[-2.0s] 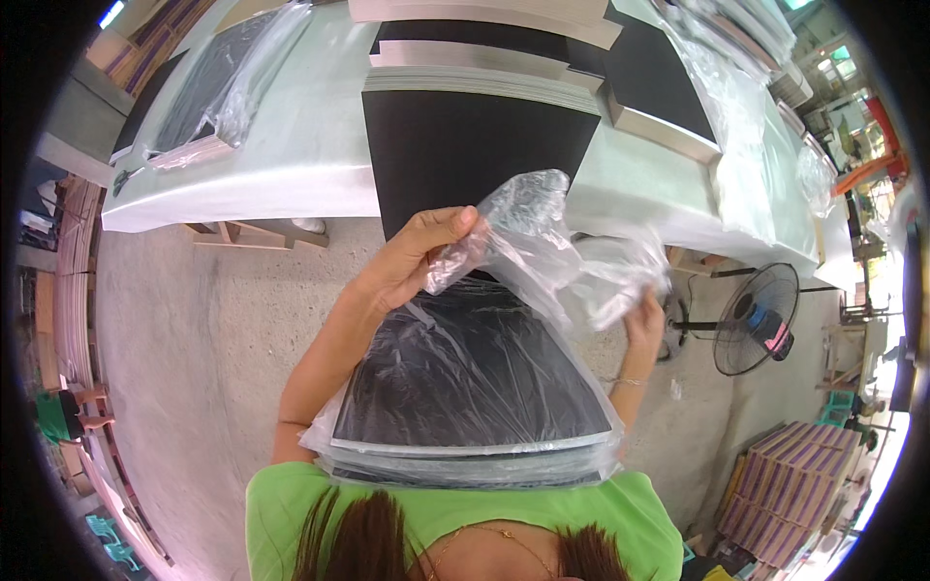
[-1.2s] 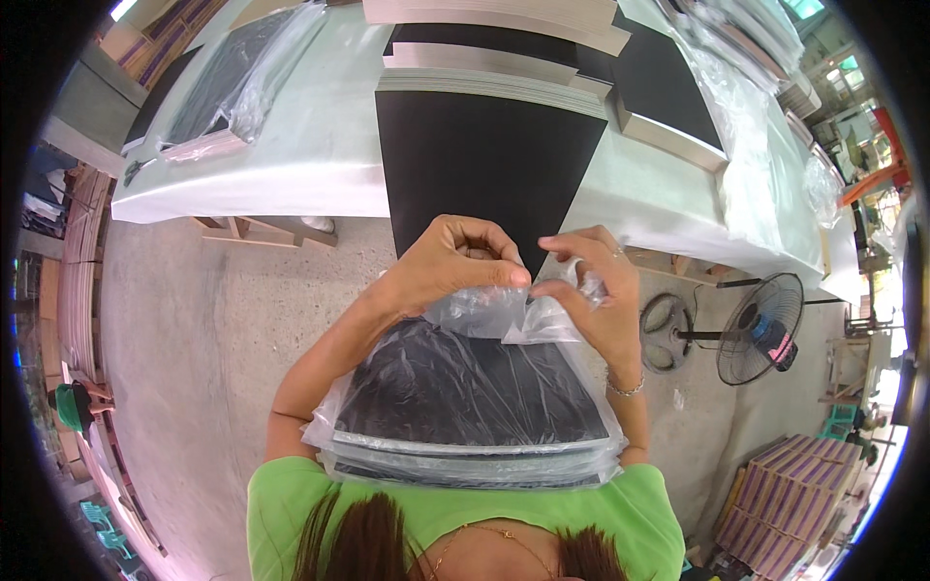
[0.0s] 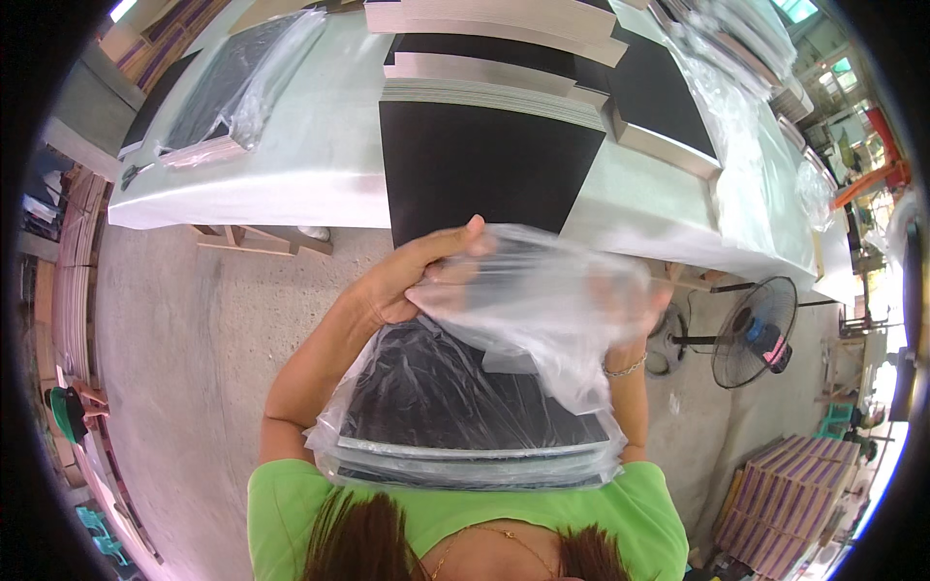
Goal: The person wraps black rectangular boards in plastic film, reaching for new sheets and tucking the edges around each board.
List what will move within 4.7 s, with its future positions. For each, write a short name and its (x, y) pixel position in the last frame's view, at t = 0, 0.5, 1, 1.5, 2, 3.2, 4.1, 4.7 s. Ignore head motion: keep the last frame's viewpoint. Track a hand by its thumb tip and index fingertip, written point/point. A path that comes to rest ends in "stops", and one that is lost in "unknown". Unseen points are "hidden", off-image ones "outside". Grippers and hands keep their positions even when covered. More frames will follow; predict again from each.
clear plastic bag: (530, 288) (509, 251) (495, 264) (496, 187) (488, 169) (465, 364) stops
clear plastic bag: (570, 370) (538, 339) (546, 331) (545, 306) (563, 262) (599, 304) (553, 245) (520, 237)
black and white board: (487, 174) (487, 174) (487, 174) (487, 174) (468, 207) (464, 363) stops
left hand: (472, 220)/(482, 248) (416, 253)/(443, 235) (333, 235)/(375, 243) (387, 178)/(380, 160) (347, 183)/(381, 115) (378, 268)/(381, 269) (526, 218)/(527, 194) (535, 235)/(533, 238)
right hand: (630, 270)/(603, 276) (653, 265)/(621, 237) (636, 260)/(594, 248) (618, 225)/(623, 203) (625, 196)/(609, 137) (693, 229)/(665, 219) (586, 222)/(618, 150) (579, 234)/(596, 182)

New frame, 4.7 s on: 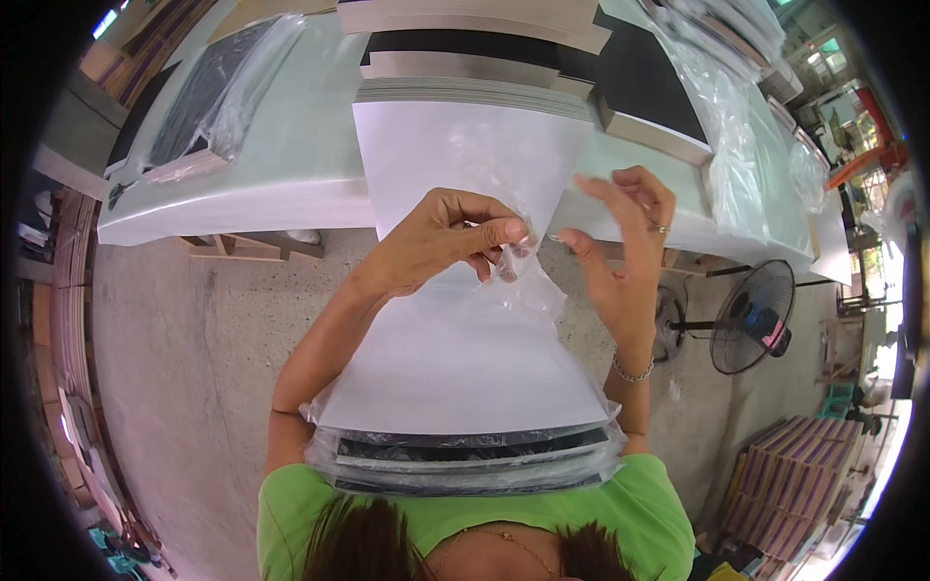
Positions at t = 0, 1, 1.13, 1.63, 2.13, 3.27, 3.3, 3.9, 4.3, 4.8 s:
clear plastic bag: (509, 240) (458, 271) (461, 270) (483, 217) (496, 276) (491, 209) (483, 210) (456, 137) (457, 195) (460, 358)
black and white board: (468, 174) (468, 174) (468, 174) (468, 174) (468, 174) (468, 174) (468, 174) (449, 203) (448, 239) (460, 358)
left hand: (524, 238)/(523, 239) (469, 234)/(467, 239) (474, 230)/(471, 238) (415, 173)/(402, 159) (415, 192)/(437, 195) (371, 252)/(376, 224) (359, 241)/(361, 213) (328, 173)/(356, 109) (318, 213)/(336, 153) (373, 296)/(383, 291)
right hand: (571, 233)/(587, 178) (501, 244)/(500, 220) (488, 245)/(487, 226) (567, 209)/(570, 200) (644, 223)/(610, 199) (670, 218)/(630, 170) (660, 219)/(620, 176) (609, 163)/(601, 124) (637, 203)/(626, 185) (548, 300)/(536, 287)

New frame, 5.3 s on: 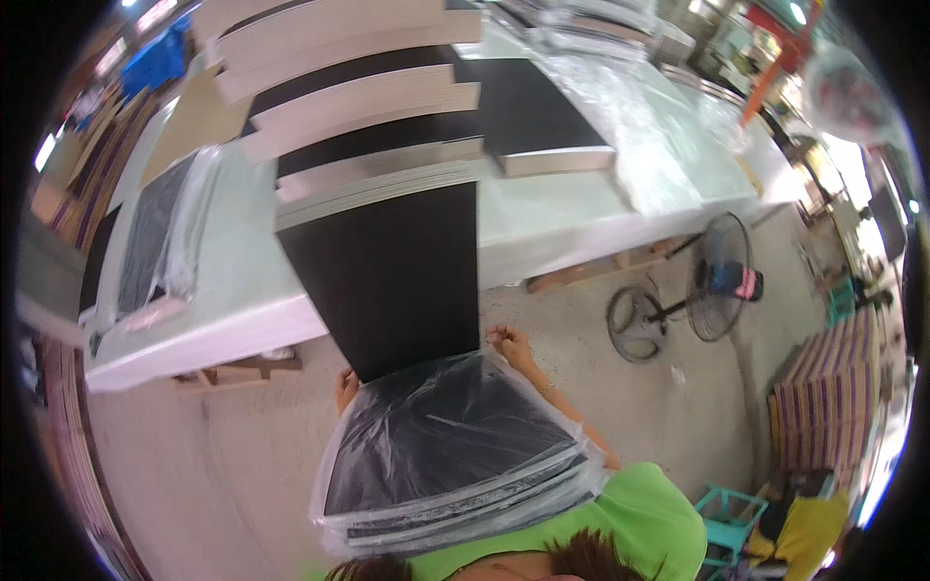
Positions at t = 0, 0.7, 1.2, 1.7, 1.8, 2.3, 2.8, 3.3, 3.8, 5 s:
clear plastic bag: hidden (635, 151) (648, 161) (503, 312) (481, 296) (407, 308) (400, 292) (391, 308) (361, 314) (398, 362)
clear plastic bag: hidden hidden hidden (549, 337) (521, 312) (472, 336) (433, 311) (439, 339) (608, 296) (451, 334)
left hand: (354, 370)/(353, 366) (338, 402)/(339, 401) (275, 337)/(270, 328) (435, 345)/(429, 325) (386, 323)/(382, 307) (384, 307)/(375, 279) (354, 317)/(359, 315) (371, 316)/(382, 320) (329, 337)/(338, 340) (397, 338)/(401, 339)
right hand: (494, 333)/(492, 332) (644, 179)/(654, 181) (671, 140)/(662, 134) (621, 184)/(606, 173) (639, 190)/(628, 174) (417, 285)/(411, 219) (437, 246)/(451, 209) (415, 311)/(420, 301) (675, 252)/(669, 251) (438, 327)/(412, 312)

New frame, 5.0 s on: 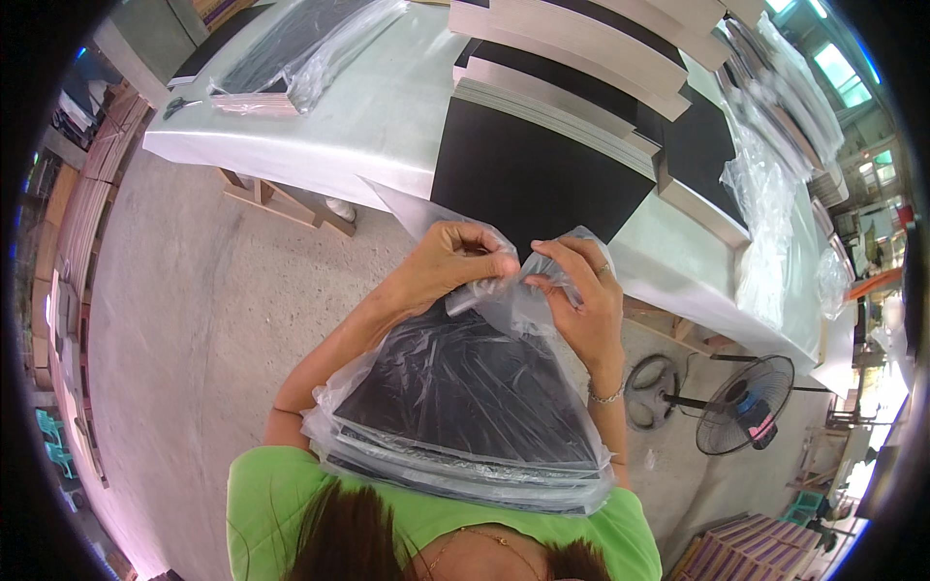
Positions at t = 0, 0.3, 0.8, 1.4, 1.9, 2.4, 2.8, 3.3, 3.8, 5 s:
clear plastic bag: (494, 283) (483, 281) (472, 255) (515, 270) (538, 271) (561, 309) (507, 271) (556, 276) (565, 168) (485, 342)
clear plastic bag: (559, 290) (552, 284) (523, 298) (556, 334) (527, 348) (539, 373) (479, 330) (525, 371) (527, 263) hidden
black and white board: (533, 182) (533, 182) (533, 182) (533, 182) (533, 182) (533, 182) (533, 182) (533, 182) (533, 209) (484, 342)
left hand: (511, 261)/(510, 265) (513, 271)/(510, 268) (489, 257)/(492, 250) (515, 226)/(516, 237) (438, 204)/(471, 221) (466, 267)/(496, 282) (395, 186)/(426, 179) (393, 253)/(435, 240) (416, 144)/(448, 89) (383, 284)/(394, 280)
right hand: (548, 276)/(542, 247) (542, 284)/(525, 261) (559, 287)/(563, 283) (556, 294)/(554, 283) (646, 282)/(605, 302) (718, 326)/(698, 277) (632, 334)/(593, 306) (684, 360)/(666, 320) (656, 221)/(667, 188) (574, 334)/(575, 324)

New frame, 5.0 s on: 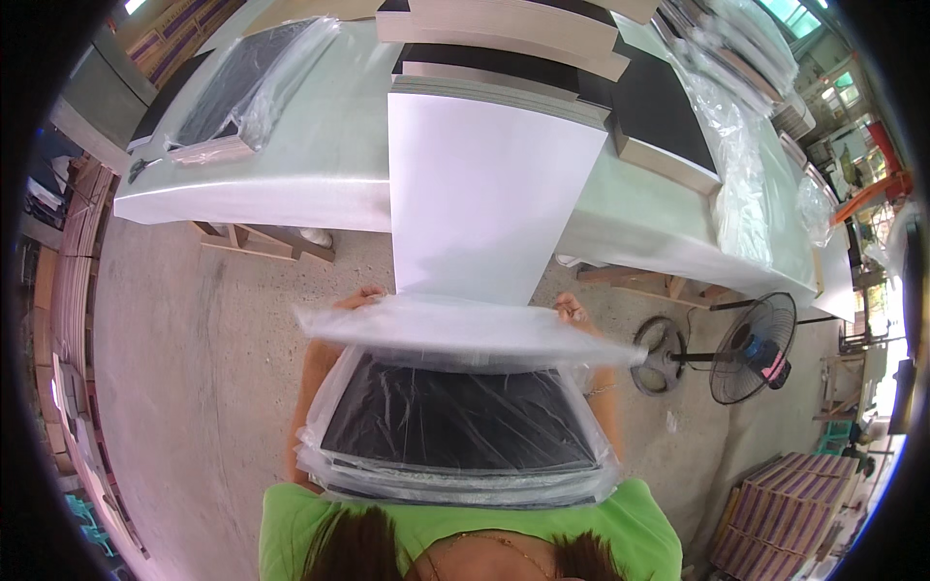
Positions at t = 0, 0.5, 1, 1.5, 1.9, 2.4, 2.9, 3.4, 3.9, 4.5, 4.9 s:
clear plastic bag: (465, 331) (477, 374) stops
clear plastic bag: hidden (632, 319) (651, 227) (634, 224) (573, 258) (522, 238) (546, 229) (573, 248) (615, 306) (492, 236) (459, 125)
black and white board: (465, 331) (462, 378) stops
left hand: (367, 298)/(378, 292) (375, 248)/(382, 243) (585, 213)/(576, 193) (572, 212)/(564, 218) (573, 224)/(565, 233) (576, 246)/(561, 240) (558, 264)/(557, 244) (449, 278)/(479, 286) (438, 336)/(458, 330) (355, 174)/(421, 153) (381, 152)/(391, 120)
right hand: (563, 312)/(563, 302) (733, 258)/(713, 244) (725, 202)/(650, 120) (672, 207)/(619, 144) (628, 217)/(612, 172) (583, 246)/(589, 227) (568, 207)/(568, 213) (685, 246)/(658, 218) (666, 236)/(640, 211) (671, 324)/(645, 326) (619, 200)/(623, 171)

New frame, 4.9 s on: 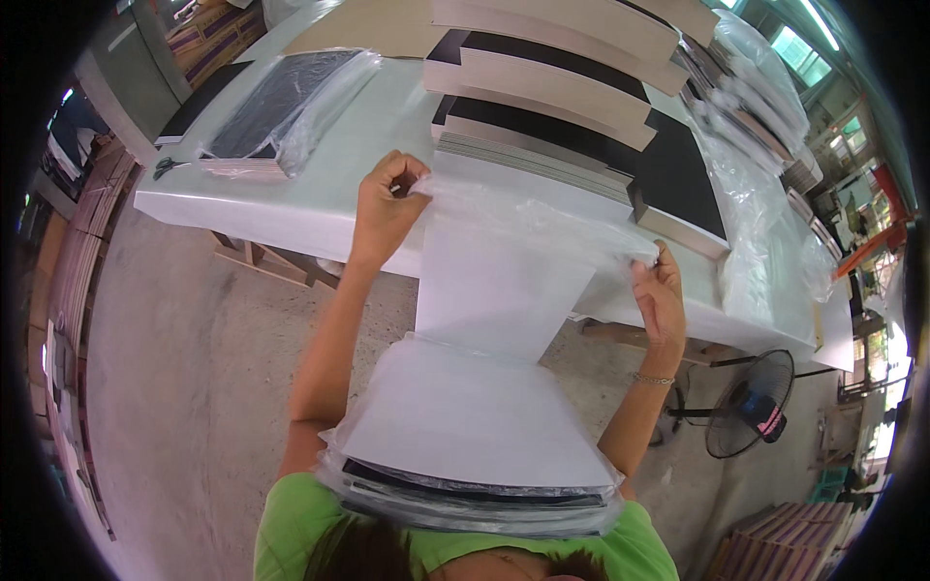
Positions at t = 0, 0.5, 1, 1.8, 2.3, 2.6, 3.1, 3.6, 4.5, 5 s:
clear plastic bag: (530, 225) (505, 214) (500, 302) (475, 426) (475, 436) stops
clear plastic bags: hidden hidden hidden hidden (753, 260) (747, 262) (753, 272) (617, 322) (513, 322) (495, 310)
black and white board: (509, 269) (497, 276) (493, 317) (476, 426) (475, 436) stops
left hand: (417, 204)/(429, 175) (392, 222)/(430, 168) (380, 292)/(407, 259) (422, 317)/(423, 311) (406, 332)/(411, 330) (399, 338)/(403, 337) (380, 289)/(383, 278) (559, 332)/(563, 321) (473, 298)/(491, 266) (471, 305)/(465, 297)
right hand: (635, 268)/(640, 240) (649, 249)/(647, 209) (649, 313)/(644, 293) (550, 366)/(546, 362) (733, 285)/(738, 280) (731, 280)/(736, 286) (777, 265)/(778, 265) (690, 267)/(676, 265) (521, 312)/(534, 256) (492, 332)/(527, 277)

